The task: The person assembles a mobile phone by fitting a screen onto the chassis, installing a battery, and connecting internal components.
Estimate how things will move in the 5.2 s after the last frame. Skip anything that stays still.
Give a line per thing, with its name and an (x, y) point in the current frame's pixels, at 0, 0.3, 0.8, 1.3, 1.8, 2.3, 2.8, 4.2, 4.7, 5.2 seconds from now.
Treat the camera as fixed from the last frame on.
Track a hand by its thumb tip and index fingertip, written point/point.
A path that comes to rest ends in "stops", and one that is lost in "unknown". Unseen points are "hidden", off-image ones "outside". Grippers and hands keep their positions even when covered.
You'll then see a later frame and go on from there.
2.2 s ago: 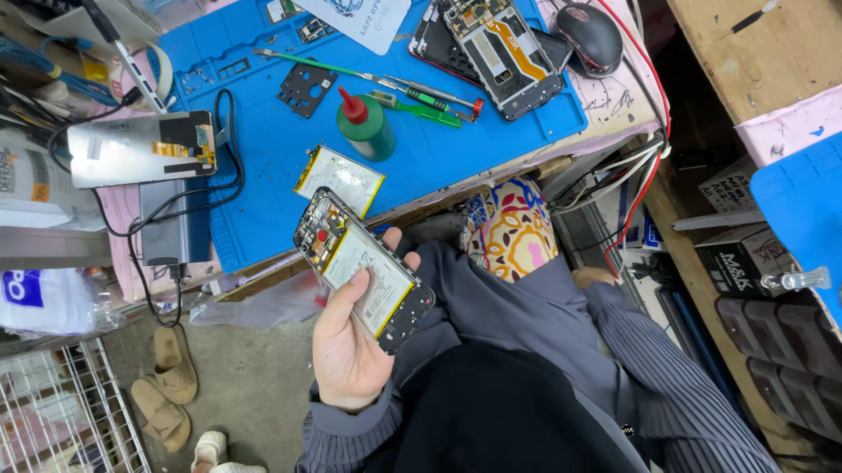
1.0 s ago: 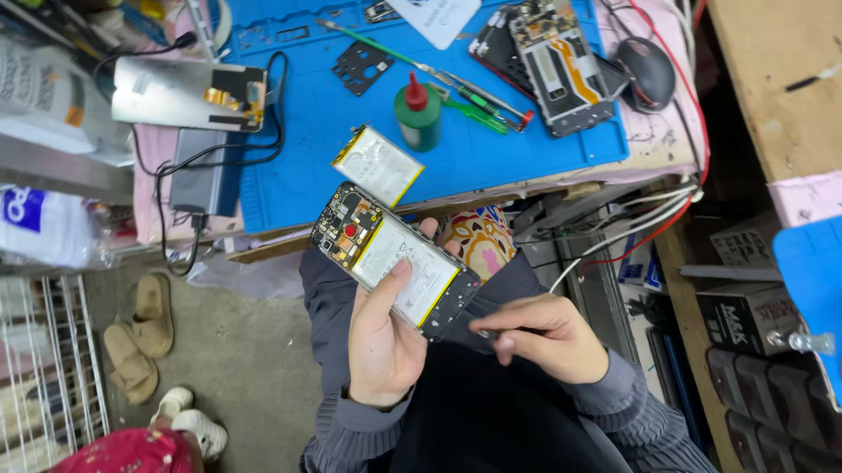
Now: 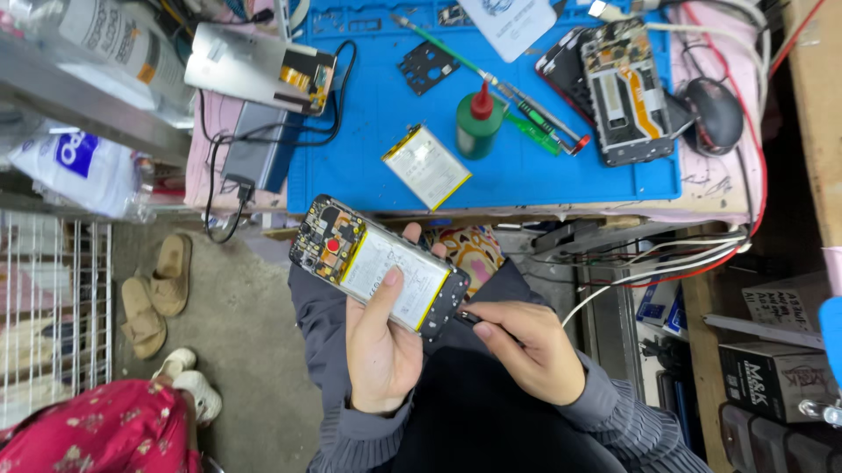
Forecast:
opened smartphone with black screen: (379, 265) (414, 251) (515, 238) (580, 246) (608, 257) (612, 260) (560, 268) (604, 288) (645, 228) (670, 214)
white charging cable: (595, 294) (622, 295) (675, 308) (707, 326) (736, 328) (761, 329) (739, 311) (713, 335) (684, 356) (690, 368)
left hand: (396, 274)/(388, 230) (433, 261)/(427, 215) (543, 266)/(545, 222) (606, 280)/(615, 234) (637, 298)/(638, 246) (639, 294)/(644, 251) (577, 294)/(586, 252) (601, 275)/(614, 251) (648, 221)/(658, 176) (681, 194)/(701, 173)
right hand: (480, 328)/(468, 308) (511, 318)/(487, 306) (568, 333)/(547, 318) (605, 351)/(593, 323) (619, 346)/(644, 338) (698, 360)/(700, 361) (576, 360)/(644, 309) (609, 343)/(623, 341) (517, 402)/(535, 376) (546, 336)/(570, 322)

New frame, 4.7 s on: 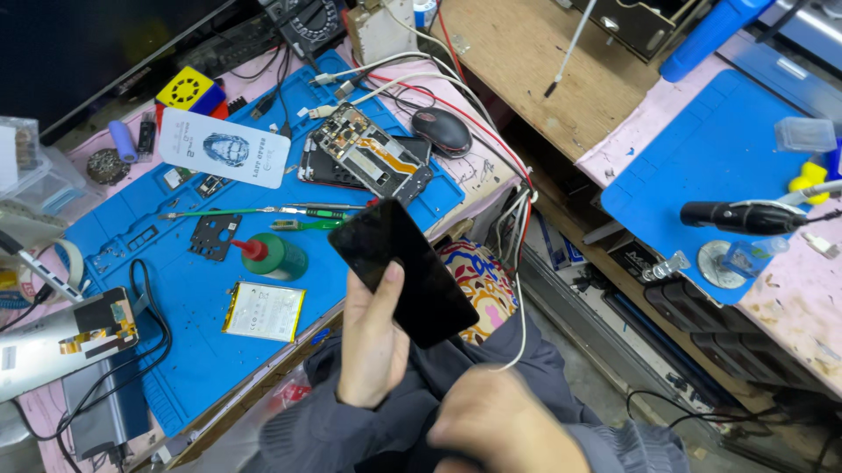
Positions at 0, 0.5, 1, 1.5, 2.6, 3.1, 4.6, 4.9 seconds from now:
opened smartphone with black screen: (403, 272) (418, 244) (379, 232) (397, 261) (377, 309) (382, 315) (371, 275) (375, 250)
white charging cable: (521, 322) (518, 337) (527, 291) (552, 294) (508, 259) (514, 228) hidden hidden
left hand: (395, 269)/(382, 230) (408, 228)/(413, 202) (367, 228)/(350, 194) (381, 259)/(361, 232) (363, 302)/(350, 276) (373, 308)/(351, 280) (358, 273)/(341, 239) (355, 242)/(347, 207)
right hand: (439, 472)/(434, 439) (418, 398)/(423, 373) (432, 310)/(447, 289) (459, 322)/(471, 303) (514, 222)/(517, 218) (518, 249)/(523, 237) (592, 374)/(604, 392) (576, 387)/(588, 409)

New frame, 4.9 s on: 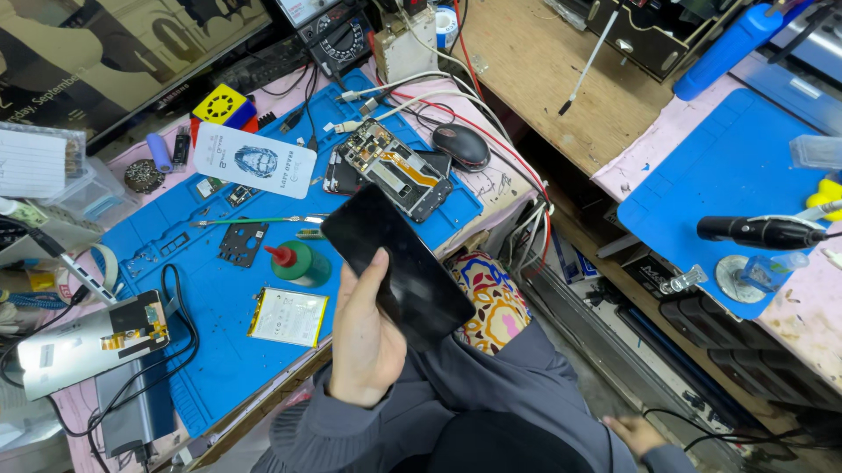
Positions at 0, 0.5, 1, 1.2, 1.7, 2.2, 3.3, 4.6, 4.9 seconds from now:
opened smartphone with black screen: (397, 265) (429, 262) (445, 262) (448, 262) (444, 262) (441, 265) (432, 274) (409, 277) (407, 275)
black charging cable with red plug: (588, 352) (554, 311) (575, 314) (589, 333) (578, 319) (616, 379) (586, 409) (583, 396) (581, 395)
left hand: (380, 258)/(372, 224) (406, 248)/(403, 228) (426, 244)/(418, 221) (427, 243)/(432, 226) (422, 245)/(422, 233) (414, 251)/(426, 246) (414, 266)/(411, 258) (407, 283)/(376, 258) (406, 280)/(376, 258)
right hand: (592, 411)/(604, 434) (562, 343)/(543, 341) (506, 357)/(506, 336) (516, 367)/(501, 356) (510, 343)/(500, 331) (530, 339)/(531, 320) (506, 333)/(532, 325) (509, 305)/(522, 291) (506, 307)/(517, 296)

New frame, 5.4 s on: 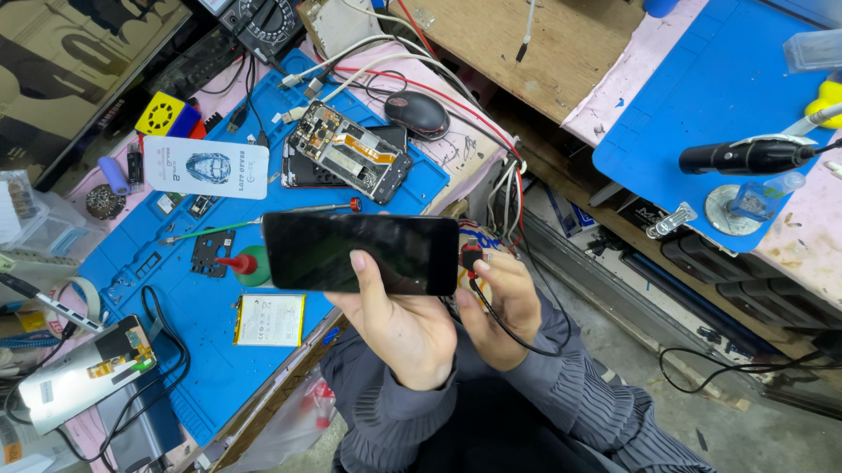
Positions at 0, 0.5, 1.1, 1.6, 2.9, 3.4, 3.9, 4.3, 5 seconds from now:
opened smartphone with black screen: (360, 254) (362, 228) (408, 219) (430, 220) (463, 255) (416, 308) (394, 283) (352, 280) (370, 279)
black charging cable with red plug: (550, 353) (483, 363) (470, 364) (461, 366) (555, 270) (567, 297) (580, 300) (577, 302) (572, 317)
left hand: (358, 255)/(321, 236) (358, 237)/(311, 200) (412, 226)/(375, 184) (428, 217)/(412, 180) (461, 257)/(460, 232) (404, 328)/(437, 311) (363, 287)/(402, 286) (312, 282)/(353, 281) (327, 277)/(366, 278)
right hand: (458, 291)/(490, 259) (502, 344)/(493, 319) (489, 301)/(492, 298) (471, 303)/(462, 280) (483, 310)/(476, 279) (472, 355)/(480, 339) (472, 361)/(497, 356) (482, 380)/(513, 376) (472, 369)/(485, 347)

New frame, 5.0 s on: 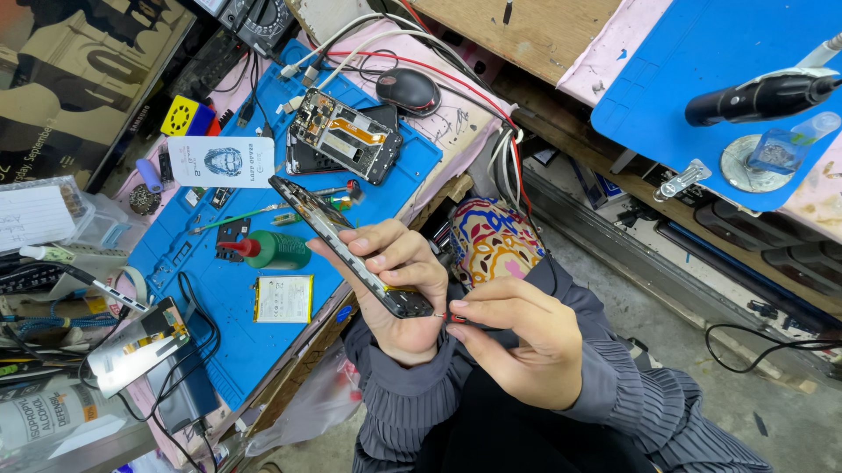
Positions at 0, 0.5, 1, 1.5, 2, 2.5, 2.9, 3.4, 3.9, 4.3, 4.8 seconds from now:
opened smartphone with black screen: (350, 247) (353, 248) (351, 255) (379, 258) (401, 288) (409, 286) (416, 284) (426, 273) (431, 270) (431, 271) (405, 273)
black charging cable with red plug: (551, 273) (548, 274) (548, 273) (557, 265) (557, 262) (552, 265) (551, 267) (556, 257) (565, 263) stops
left hand: (312, 248)/(341, 245) (320, 252)/(351, 247) (335, 268)/(370, 256) (376, 259)/(399, 252) (424, 290)/(422, 284) (431, 290)/(436, 289) (435, 290)/(445, 289) (385, 293)/(431, 267) (383, 289)/(419, 253) (394, 283)/(427, 254) (415, 272)/(418, 265)
right hand: (454, 329)/(460, 306) (448, 329)/(457, 311) (457, 322)/(470, 305) (467, 322)/(472, 298) (464, 318)/(461, 296) (467, 315)/(467, 295) (474, 314)/(473, 291) (479, 309)/(478, 286) (475, 311)/(463, 275) (475, 310)/(468, 275) (472, 313)/(467, 289)

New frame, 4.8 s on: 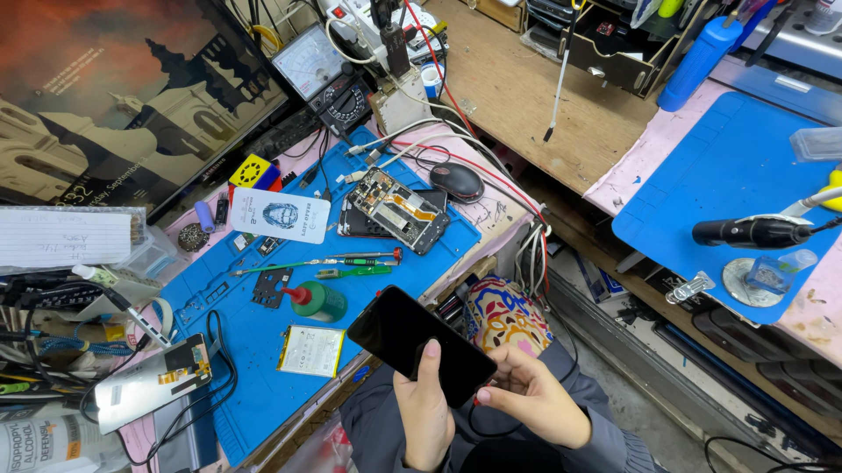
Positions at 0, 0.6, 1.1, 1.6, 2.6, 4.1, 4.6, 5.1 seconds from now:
opened smartphone with black screen: (421, 346) (417, 345) (436, 338) (438, 336) (419, 332) (451, 375) stops
black charging cable with red plug: (574, 357) (572, 356) (568, 356) (566, 364) (529, 399) hidden hidden hidden
left hand: (431, 346)/(434, 339) (426, 346)/(428, 336) (394, 343)/(449, 314) (397, 349)/(469, 324) (379, 344)/(448, 317) (456, 383)/(483, 363) (456, 385)/(488, 371) (457, 385)/(488, 373)
right hand: (483, 395)/(479, 370) (483, 392)/(480, 378) (488, 390)/(489, 376) (487, 392)/(485, 372) outside (491, 358)/(494, 364) (494, 365)/(501, 371) (494, 366)/(501, 374)

